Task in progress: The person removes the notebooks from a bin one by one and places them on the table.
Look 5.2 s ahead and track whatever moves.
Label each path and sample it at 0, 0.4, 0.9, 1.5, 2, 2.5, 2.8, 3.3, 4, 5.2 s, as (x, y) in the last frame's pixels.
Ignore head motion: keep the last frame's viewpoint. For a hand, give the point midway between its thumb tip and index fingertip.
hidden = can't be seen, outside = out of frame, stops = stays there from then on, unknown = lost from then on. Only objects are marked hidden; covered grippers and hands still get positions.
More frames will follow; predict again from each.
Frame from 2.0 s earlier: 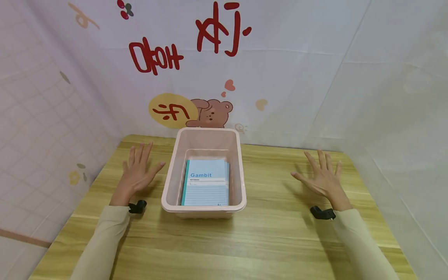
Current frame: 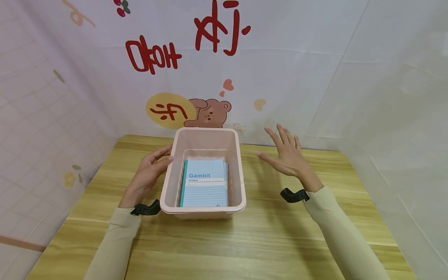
right hand: (263, 141) (252, 137) (236, 132) (215, 128) (198, 132) (189, 140) (186, 145) (184, 158) (185, 166) (185, 162)

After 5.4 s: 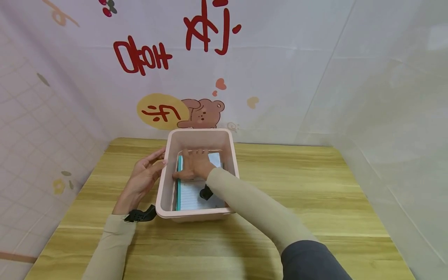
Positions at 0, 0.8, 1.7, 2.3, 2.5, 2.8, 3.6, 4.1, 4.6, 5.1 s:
light blue Gambit notebook: (199, 183) (200, 175) (199, 166) (202, 155) (208, 146) (215, 140) (249, 135) (264, 144) (266, 156) (264, 162)
right hand: (177, 163) (176, 151) (175, 138) (179, 121) (185, 113) (195, 106) (232, 105) (250, 114) (250, 133) (247, 143)

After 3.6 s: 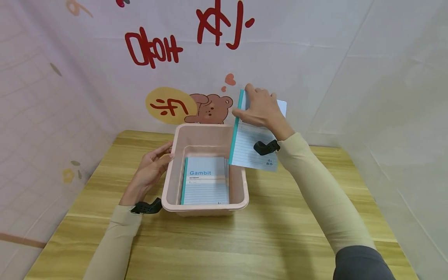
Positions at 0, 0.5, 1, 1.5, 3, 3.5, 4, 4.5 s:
light blue Gambit notebook: (258, 132) (273, 141) (274, 154) (270, 160) (272, 164) stops
right hand: (241, 101) (259, 111) (258, 130) (254, 140) (257, 141) (260, 135) (259, 128) (248, 121)

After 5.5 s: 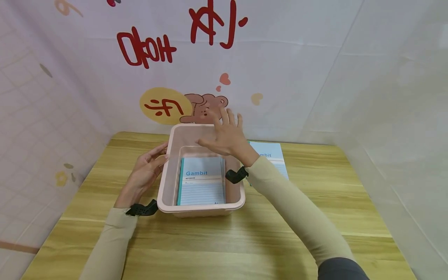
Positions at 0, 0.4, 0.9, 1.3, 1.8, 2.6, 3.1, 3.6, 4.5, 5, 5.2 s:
light blue Gambit notebook: (201, 181) (201, 181) (201, 181) (201, 181) (201, 181) (201, 181) (202, 181) (203, 177) (203, 171) (202, 168) (202, 167)
right hand: (202, 125) (190, 132) (187, 148) (184, 153) (181, 162) (183, 161) (183, 159) (179, 161) (178, 150) (174, 144) (175, 142)

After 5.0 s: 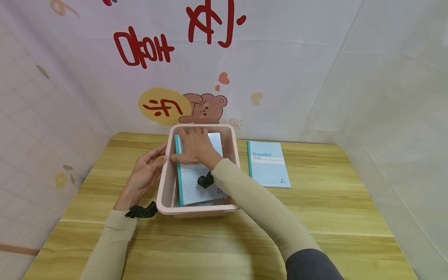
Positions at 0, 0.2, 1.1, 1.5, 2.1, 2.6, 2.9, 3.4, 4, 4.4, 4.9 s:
light blue Gambit notebook: (201, 169) (201, 167) (200, 153) (208, 144) (218, 138) (238, 132) (259, 129) (290, 133) (311, 150) (316, 162) (311, 165)
right hand: (173, 144) (174, 142) (172, 124) (181, 111) (199, 105) (218, 94) (244, 99) (274, 108) (293, 125) (297, 138) (291, 144)

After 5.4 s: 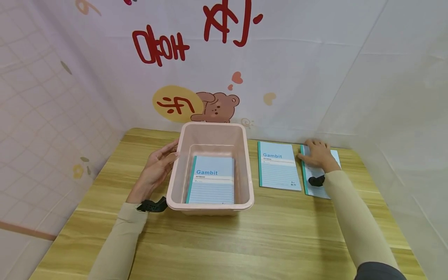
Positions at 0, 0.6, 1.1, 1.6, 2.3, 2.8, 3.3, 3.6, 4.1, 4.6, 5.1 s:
right hand: (303, 149) (303, 147) (297, 141) (288, 132) (265, 119) unknown

